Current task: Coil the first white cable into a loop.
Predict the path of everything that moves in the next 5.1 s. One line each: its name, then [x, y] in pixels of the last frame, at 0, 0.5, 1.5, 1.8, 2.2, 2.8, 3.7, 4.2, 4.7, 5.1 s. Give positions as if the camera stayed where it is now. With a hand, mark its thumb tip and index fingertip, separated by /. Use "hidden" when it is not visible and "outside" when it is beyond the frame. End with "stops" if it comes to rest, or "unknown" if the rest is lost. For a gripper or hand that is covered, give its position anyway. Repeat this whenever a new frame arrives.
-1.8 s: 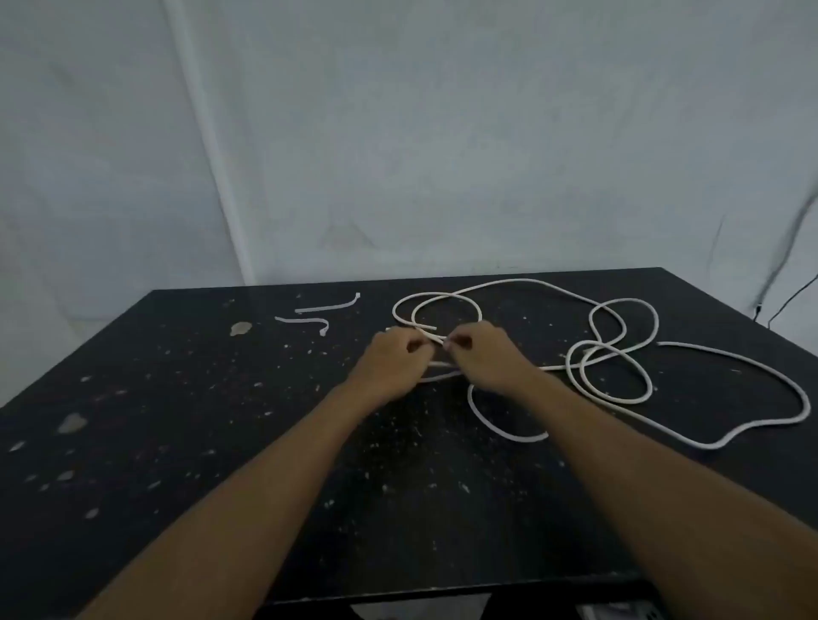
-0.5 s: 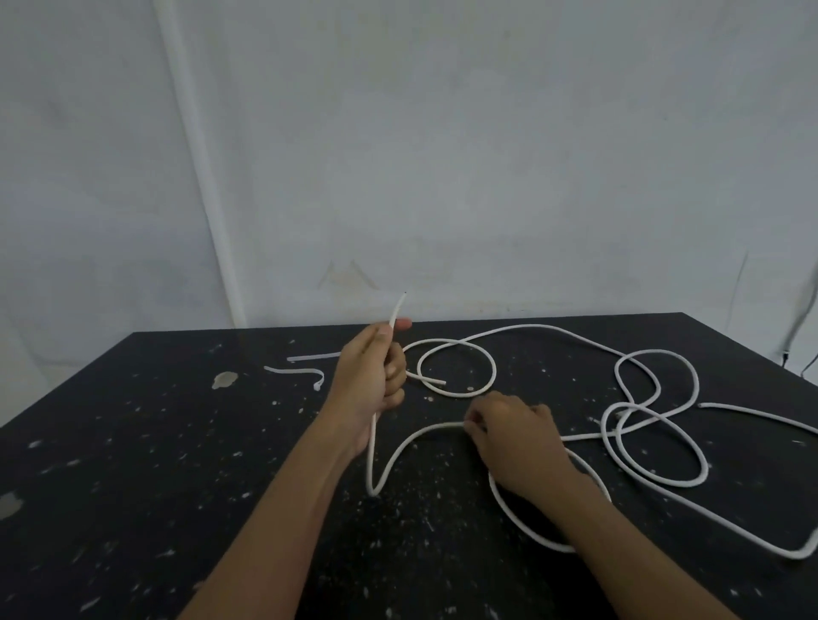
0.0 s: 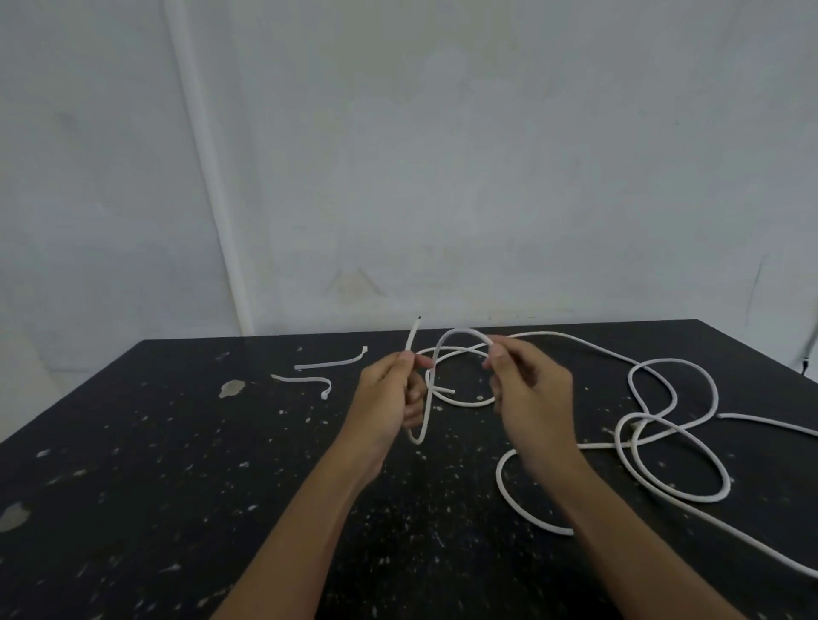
long white cable: [594, 446] [577, 447] [604, 439] [588, 435] [595, 436] [585, 432] [570, 437] stops
left hand: [407, 355]/[432, 372] [380, 351]/[410, 352] [428, 363]/[447, 393] [372, 334]/[399, 350] [419, 353]/[440, 386] [428, 364]/[451, 379] [383, 329]/[403, 331] [384, 320]/[397, 358] [380, 321]/[422, 357] [404, 325]/[451, 361]
right hand: [497, 347]/[482, 342] [433, 425]/[419, 412] [509, 364]/[487, 372] [478, 406]/[468, 423] [486, 370]/[460, 363] [451, 388]/[441, 368] [418, 415]/[430, 382] [434, 417]/[408, 397] [438, 418]/[415, 403] [438, 422]/[423, 410]

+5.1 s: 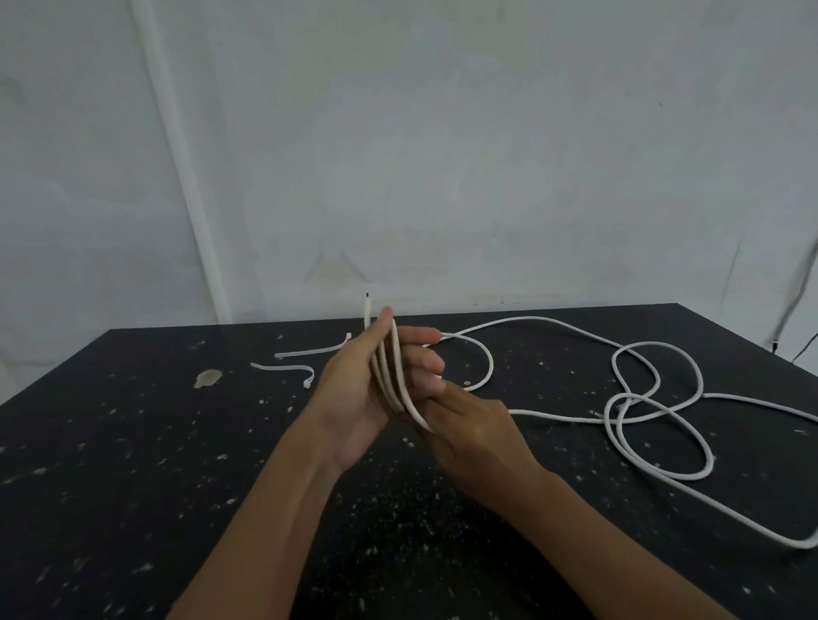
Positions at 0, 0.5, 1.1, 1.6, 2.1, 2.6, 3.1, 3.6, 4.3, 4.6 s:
long white cable: [556, 418] [565, 424] [590, 449] [583, 432] [566, 445] [557, 448] [553, 447] [406, 406] [405, 444] [373, 449]
left hand: [390, 308]/[440, 344] [309, 294]/[318, 326] [409, 332]/[424, 386] [421, 354]/[450, 401] [388, 336]/[435, 356] [370, 322]/[401, 348] [386, 325]/[398, 360] [337, 319]/[343, 359] [363, 327]/[386, 356] [347, 318]/[378, 344]
right hand: [426, 408]/[411, 397] [436, 403]/[451, 395] [477, 365]/[474, 385] [460, 357]/[448, 362] [427, 388]/[426, 386] [411, 390]/[423, 371] [402, 409]/[392, 383] [446, 389]/[477, 420] [440, 412]/[430, 424] [394, 452]/[415, 452]

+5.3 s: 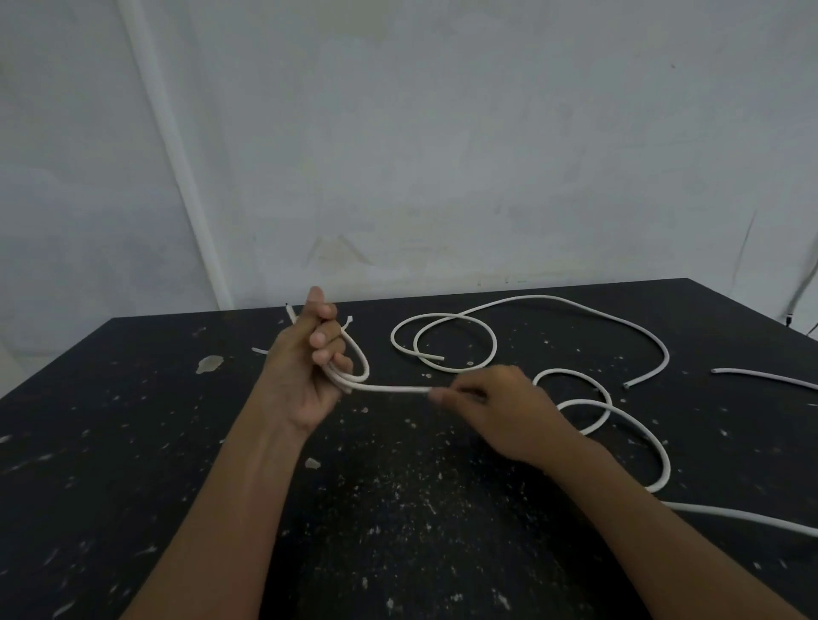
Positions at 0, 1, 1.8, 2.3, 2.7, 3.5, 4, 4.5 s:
long white cable: [396, 389] [442, 316] [401, 354] [427, 322] [396, 361] [361, 374] [393, 385] [440, 344]
left hand: [324, 290]/[335, 312] [426, 327]/[455, 371] [345, 289]/[386, 319] [400, 314]/[422, 357] [381, 316]/[415, 343] [288, 282]/[306, 308] [365, 294]/[376, 335] [434, 331]/[439, 379]
right hand: [428, 393]/[461, 413] [459, 339]/[442, 324] [480, 338]/[472, 336] [479, 324]/[474, 309] [416, 388]/[405, 359] [480, 389]/[488, 376] [465, 362]/[480, 369] [493, 326]/[465, 337]

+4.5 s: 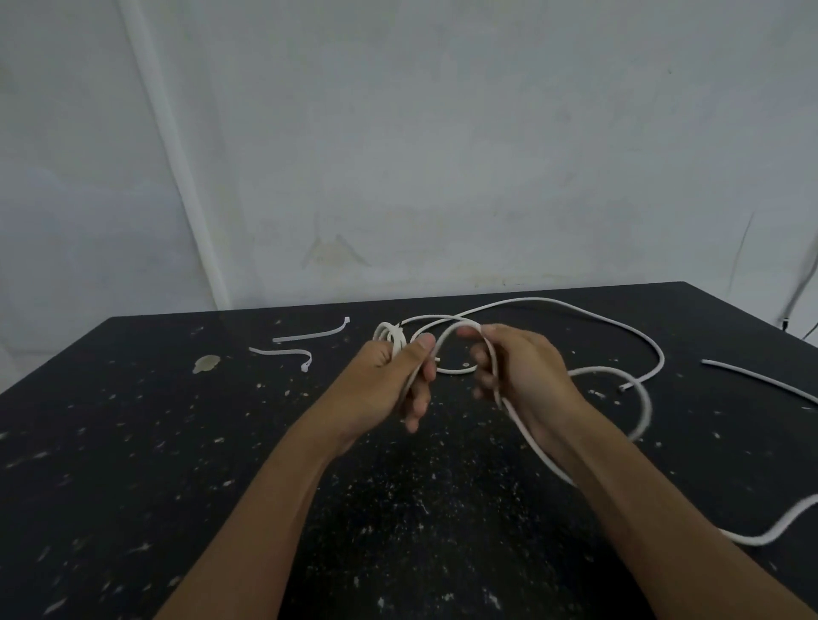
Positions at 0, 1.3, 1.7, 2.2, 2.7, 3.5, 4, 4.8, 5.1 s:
long white cable: [435, 345] [363, 369] [450, 346] [413, 347] [355, 358] [364, 380] [405, 344] [368, 362] [343, 341]
left hand: [428, 331]/[433, 379] [336, 297]/[336, 338] [417, 325]/[439, 365] [395, 316]/[422, 359] [288, 281]/[316, 313] [345, 292]/[358, 324] [431, 329]/[443, 372] [328, 291]/[347, 308] [298, 282]/[313, 291]
right hand: [487, 328]/[459, 339] [459, 355]/[469, 387] [449, 347]/[438, 324] [428, 362]/[413, 333] [435, 398]/[418, 380] [480, 340]/[480, 372] [449, 344]/[432, 362] [403, 421]/[416, 436] [431, 361]/[426, 393]

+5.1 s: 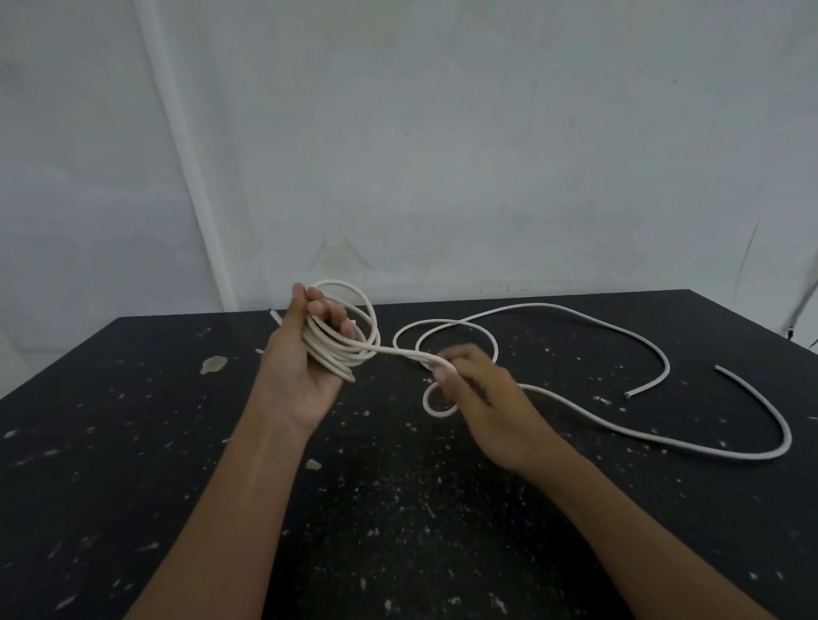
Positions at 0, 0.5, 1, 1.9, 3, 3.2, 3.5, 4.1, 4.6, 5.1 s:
long white cable: [351, 344] [341, 346] [368, 359] [381, 373] [425, 364] [429, 357] [431, 363] [423, 374] [450, 383] [431, 382]
left hand: [308, 285]/[324, 294] [287, 289]/[312, 290] [318, 290]/[350, 311] [349, 289]/[365, 325] [403, 314]/[420, 349] [430, 319]/[448, 357] [401, 317]/[422, 342] [409, 321]/[424, 350] [407, 313]/[418, 370] [388, 307]/[412, 365]
right hand: [438, 365]/[433, 397] [448, 373]/[448, 402] [463, 353]/[456, 387] [470, 353]/[481, 393] [486, 346]/[461, 338] [456, 348]/[445, 341] [456, 352]/[450, 338] [452, 356]/[451, 345] [447, 356]/[426, 362] [437, 362]/[438, 319]

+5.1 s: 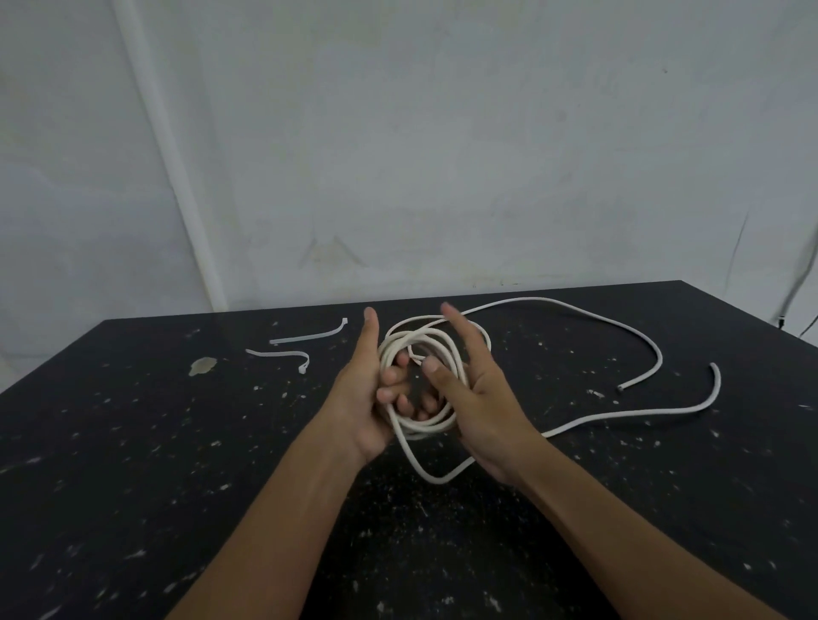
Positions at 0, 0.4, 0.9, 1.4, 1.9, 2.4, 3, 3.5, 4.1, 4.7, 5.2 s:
long white cable: [422, 380] [422, 381] [420, 385] [410, 395] [418, 389] [424, 375] [424, 373] [430, 381] [326, 355] [384, 355] [405, 362]
left hand: [377, 304]/[403, 362] [393, 305]/[403, 356] [396, 310]/[396, 354] [368, 303]/[419, 366] [402, 310]/[422, 369] [403, 306]/[398, 349] [397, 309]/[415, 351] [399, 298]/[425, 360] [267, 275]/[291, 312] [364, 294]/[372, 342] [405, 319]/[427, 360]
right hand: [428, 358]/[428, 316] [443, 344]/[428, 327] [416, 377]/[422, 322] [404, 453]/[403, 340] [405, 437]/[413, 329] [441, 342]/[417, 335] [450, 330]/[423, 334] [451, 335]/[422, 349] [391, 432]/[392, 430] [462, 353]/[487, 396] [436, 357]/[419, 344]

